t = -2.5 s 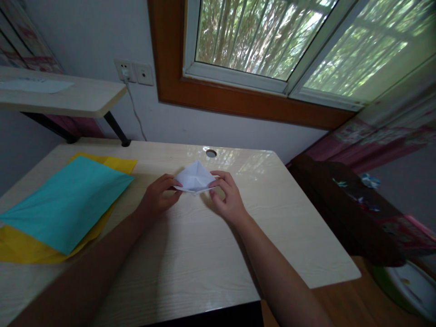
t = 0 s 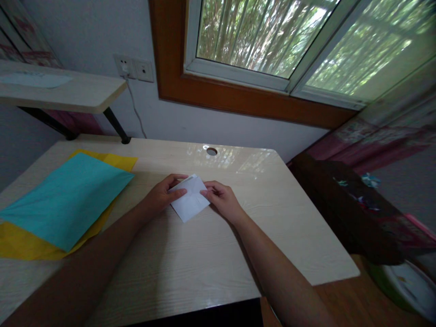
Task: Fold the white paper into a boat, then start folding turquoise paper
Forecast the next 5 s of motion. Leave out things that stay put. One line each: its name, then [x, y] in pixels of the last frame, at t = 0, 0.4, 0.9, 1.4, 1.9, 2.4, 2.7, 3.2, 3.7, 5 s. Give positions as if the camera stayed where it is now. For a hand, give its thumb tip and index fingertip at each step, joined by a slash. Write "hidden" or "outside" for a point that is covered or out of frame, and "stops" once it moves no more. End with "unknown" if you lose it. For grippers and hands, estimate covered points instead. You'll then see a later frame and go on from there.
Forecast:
folded white paper: [190, 199] [189, 202] [190, 209] [187, 193] [189, 191] [195, 192] [190, 195] [188, 205] [187, 202] [196, 182]
left hand: [187, 191]/[187, 179] [188, 190]/[187, 192] [191, 197]/[190, 201] [183, 182]/[179, 172] [182, 180]/[176, 167] [187, 187]/[186, 178] [184, 181]/[185, 184] [189, 191]/[188, 191] [183, 182]/[182, 190] [170, 176]/[183, 188]
right hand: [202, 193]/[200, 188] [201, 195]/[200, 179] [199, 194]/[195, 191] [204, 190]/[206, 180] [207, 187]/[212, 179] [214, 182]/[218, 177] [208, 187]/[209, 180] [198, 197]/[197, 190] [202, 192]/[202, 184] [212, 183]/[209, 186]

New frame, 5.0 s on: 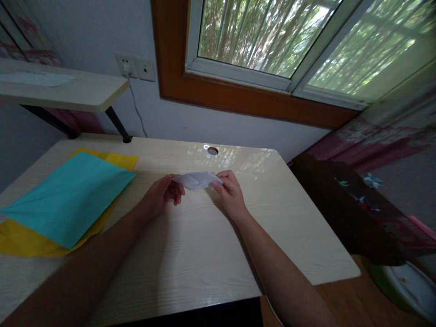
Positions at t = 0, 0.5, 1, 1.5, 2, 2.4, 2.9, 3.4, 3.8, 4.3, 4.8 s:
folded white paper: [197, 181] [196, 181] [195, 184] [192, 189] [193, 184] [195, 184] [195, 181] [194, 176] [195, 175] [194, 172] [189, 185]
left hand: [171, 175]/[184, 187] [191, 188]/[190, 187] [181, 180]/[183, 186] [184, 183]/[184, 188] [182, 178]/[182, 176] [179, 178]/[181, 174] [189, 189]/[189, 183] [188, 189]/[188, 179] [184, 181]/[185, 177] [186, 185]/[172, 162] [184, 182]/[180, 171]
right hand: [213, 183]/[211, 185] [209, 183]/[209, 188] [203, 190]/[206, 188] [201, 196]/[201, 196] [206, 188]/[205, 191] [211, 183]/[210, 172] [205, 191]/[207, 174] [198, 198]/[197, 185] [203, 192]/[201, 184] [210, 183]/[213, 174] [209, 184]/[208, 178]

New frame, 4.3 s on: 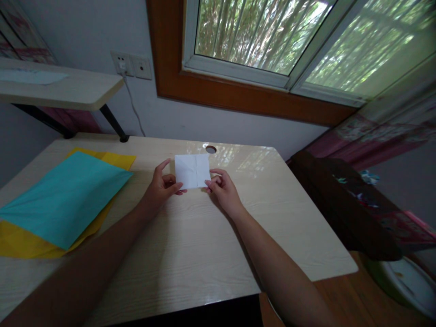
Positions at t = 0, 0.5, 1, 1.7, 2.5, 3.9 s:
folded white paper: [192, 171] [187, 183] [195, 188] [187, 199] [196, 207] [198, 207]
left hand: [183, 184]/[170, 161] [181, 181]/[177, 170] [187, 190]/[182, 168] [184, 185]/[184, 181] [191, 197]/[195, 183] [190, 197]/[197, 183]
right hand: [207, 182]/[211, 173] [207, 183]/[206, 177] [215, 176]/[218, 170] [205, 187]/[208, 179] [203, 187]/[205, 185] [201, 187]/[204, 187]

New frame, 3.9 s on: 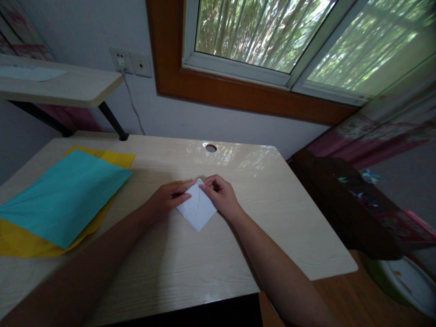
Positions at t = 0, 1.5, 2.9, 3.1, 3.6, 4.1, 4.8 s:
folded white paper: [198, 206] [193, 188] [194, 179] [194, 182] [193, 186] [190, 177] [191, 176]
left hand: [190, 196]/[197, 182] [180, 177]/[181, 173] [180, 182]/[184, 177] [181, 185]/[188, 179] [186, 189]/[193, 183] [182, 183]/[181, 175] [179, 180]/[177, 173]
right hand: [201, 186]/[204, 185] [209, 180]/[214, 172] [212, 180]/[207, 180] [208, 183]/[202, 180] [203, 189]/[198, 183] [205, 183]/[212, 166] [209, 183]/[209, 174]

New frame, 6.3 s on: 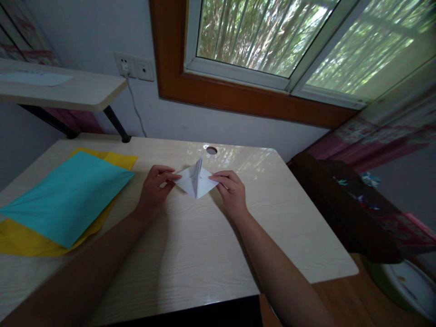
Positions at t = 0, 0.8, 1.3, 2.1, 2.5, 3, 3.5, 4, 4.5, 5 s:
folded white paper: [196, 179] [196, 176] [197, 188] [194, 191] [200, 183] [198, 181] [194, 177] [194, 188] [190, 192] [188, 192]
left hand: [174, 180]/[180, 177] [181, 181]/[181, 181] [186, 188]/[187, 190] [180, 181]/[185, 178] [184, 183]/[189, 180] [185, 185]/[186, 178] [181, 182]/[178, 173] [181, 183]/[182, 181] [177, 179]/[178, 181] [174, 176]/[176, 178]
right hand: [217, 182]/[210, 179] [212, 183]/[209, 180] [201, 193]/[197, 180] [200, 193]/[205, 175] [207, 185]/[213, 180] [210, 187]/[206, 178] [204, 187]/[205, 177] [199, 194]/[195, 187] [199, 194]/[200, 204] [198, 195]/[199, 204]

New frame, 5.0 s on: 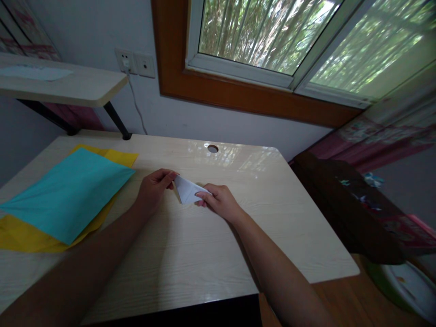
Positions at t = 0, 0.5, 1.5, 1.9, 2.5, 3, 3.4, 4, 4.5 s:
folded white paper: [189, 190] [191, 182] [185, 181] [191, 177] [190, 187] [188, 194] [191, 191] [197, 183] [197, 185]
left hand: [174, 174]/[177, 176] [191, 193]/[190, 184] [182, 176]/[180, 178] [184, 182]/[187, 179] [182, 177]/[184, 176] [183, 181]/[186, 178] [183, 181]/[185, 174] [190, 193]/[190, 181] [191, 195]/[190, 185]
right hand: [198, 193]/[199, 202] [204, 187]/[202, 196] [202, 190]/[204, 202] [209, 182]/[209, 193] [206, 185]/[208, 178] [198, 197]/[198, 185] [204, 188]/[205, 186] [206, 186]/[203, 189] [208, 183]/[208, 190]

